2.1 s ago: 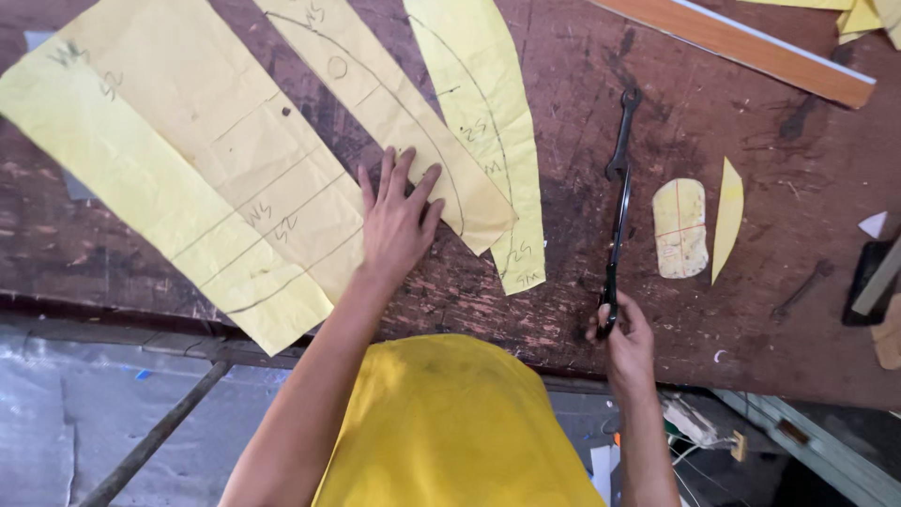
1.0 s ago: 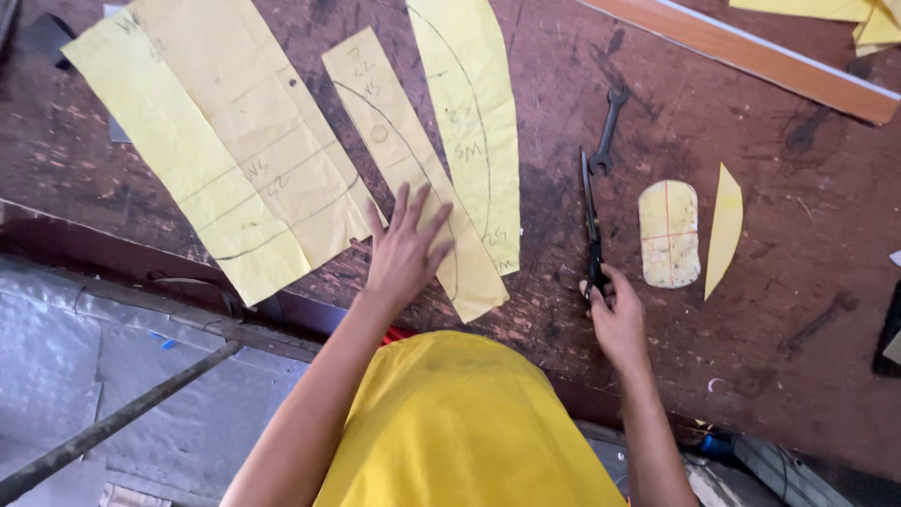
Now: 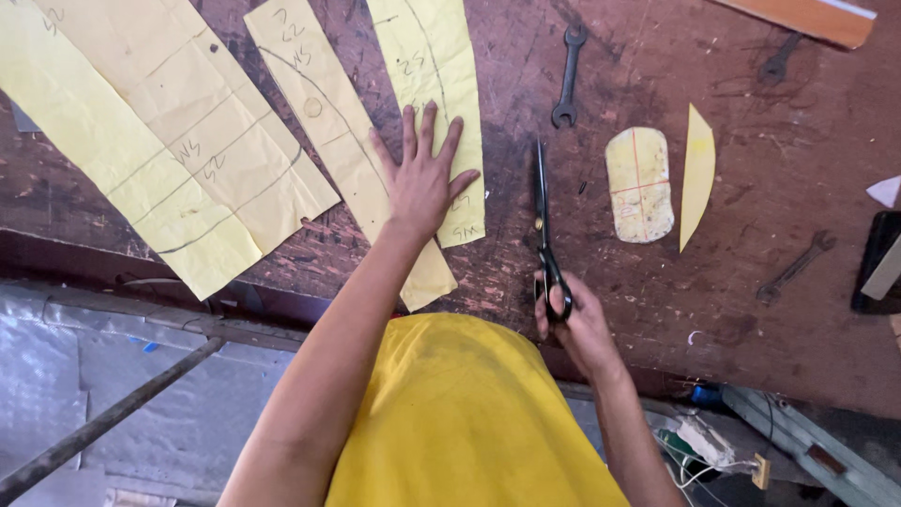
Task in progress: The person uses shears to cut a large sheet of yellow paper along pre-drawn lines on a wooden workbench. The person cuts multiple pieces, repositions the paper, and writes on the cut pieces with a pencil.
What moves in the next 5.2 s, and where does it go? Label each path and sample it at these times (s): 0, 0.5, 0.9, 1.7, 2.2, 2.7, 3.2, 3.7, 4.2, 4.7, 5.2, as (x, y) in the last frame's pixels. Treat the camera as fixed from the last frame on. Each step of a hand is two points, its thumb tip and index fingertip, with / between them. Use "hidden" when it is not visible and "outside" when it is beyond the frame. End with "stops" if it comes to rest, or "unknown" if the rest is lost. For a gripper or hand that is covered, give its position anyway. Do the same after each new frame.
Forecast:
black-handled shears: (543, 237) (553, 255) (523, 267) (491, 263) (491, 264) (490, 257) (493, 246) (498, 239) (501, 226) (509, 222) (515, 207)
curved yellow paper pattern piece: (434, 70) (438, 59) (439, 47) (447, 60) (454, 73) (447, 71) (441, 66) (436, 66) (437, 59) (445, 67) (451, 66)
left hand: (480, 169)/(459, 112) (469, 160)/(458, 94) (480, 128)/(465, 77) (486, 135)/(479, 92) (483, 137)/(476, 93) (476, 141)/(469, 95) (462, 133)/(461, 94) (463, 137)/(445, 94) (464, 143)/(448, 101) (472, 166)/(437, 92) (477, 168)/(437, 95)
right hand: (551, 285)/(537, 273) (562, 316)/(546, 304) (548, 325)/(528, 315) (491, 326)/(480, 309) (489, 321)/(482, 305) (490, 314)/(485, 295) (497, 306)/(489, 292) (504, 295)/(497, 280) (511, 288)/(504, 274) (518, 279)/(512, 266) (527, 265)/(521, 253)

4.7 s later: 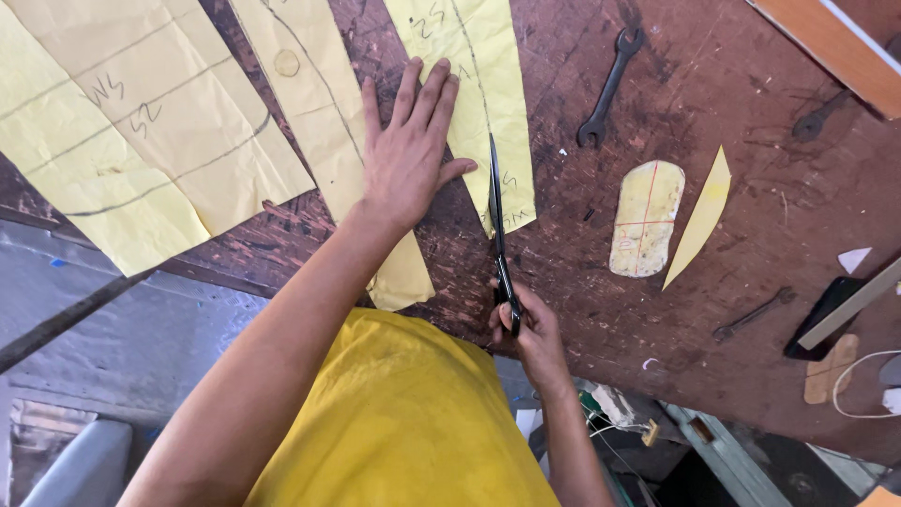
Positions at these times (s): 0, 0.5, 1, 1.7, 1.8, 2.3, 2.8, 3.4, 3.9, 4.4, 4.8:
black-handled shears: (500, 237) (510, 222) (510, 205) (517, 171) (515, 176) (517, 149) (520, 129) (518, 114) (512, 85) (510, 71) (504, 44)
curved yellow paper pattern piece: (458, 31) (459, 29) (456, 28) (453, 21) (451, 27) (449, 19) (449, 21) (445, 10) outside outside outside
left hand: (473, 170)/(449, 75) (478, 173)/(449, 78) (479, 170)/(447, 75) (477, 170)/(446, 77) (478, 169)/(446, 76) (478, 166)/(445, 72) (480, 165)/(446, 71) (443, 65)/outside (440, 61)/outside (438, 62)/outside (438, 67)/outside
right hand: (500, 304)/(494, 282) (512, 290)/(506, 271) (518, 272)/(513, 251) (532, 242)/(522, 226) (533, 240)/(523, 223) (540, 216)/(528, 200) (543, 193)/(533, 178) (548, 178)/(538, 163) (540, 149)/(532, 138) (543, 124)/(536, 114) (542, 97)/(533, 85)

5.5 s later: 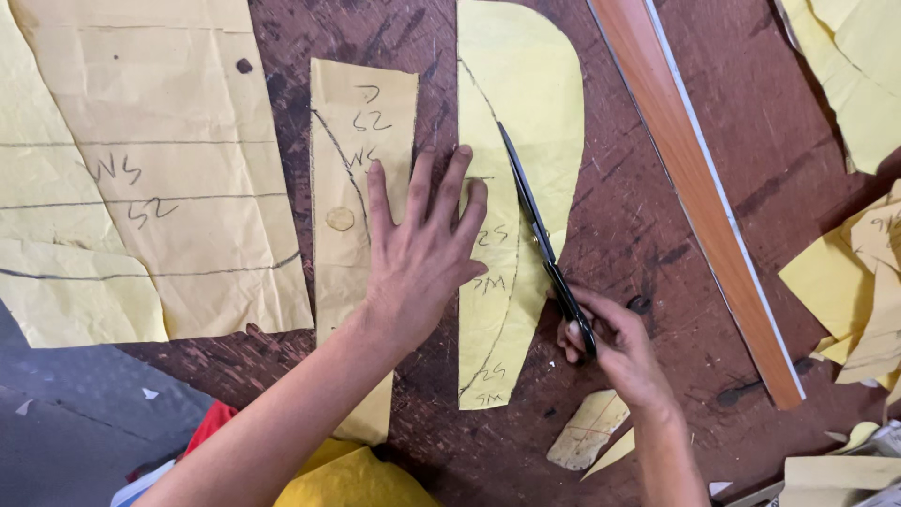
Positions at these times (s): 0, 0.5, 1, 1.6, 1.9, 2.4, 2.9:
black-handled shears: (543, 245) (551, 224) (552, 211) (557, 191) (557, 189) (557, 191) (616, 294)
curved yellow paper pattern piece: (514, 208) (516, 205) (514, 204) (518, 201) (518, 202) (518, 204) (500, 221)
right hand: (563, 323)/(554, 291) (576, 305)/(565, 276) (585, 286)/(571, 260) (598, 272)/(586, 240) (599, 268)/(586, 238) (598, 267)/(587, 238) (609, 375)/(593, 339)

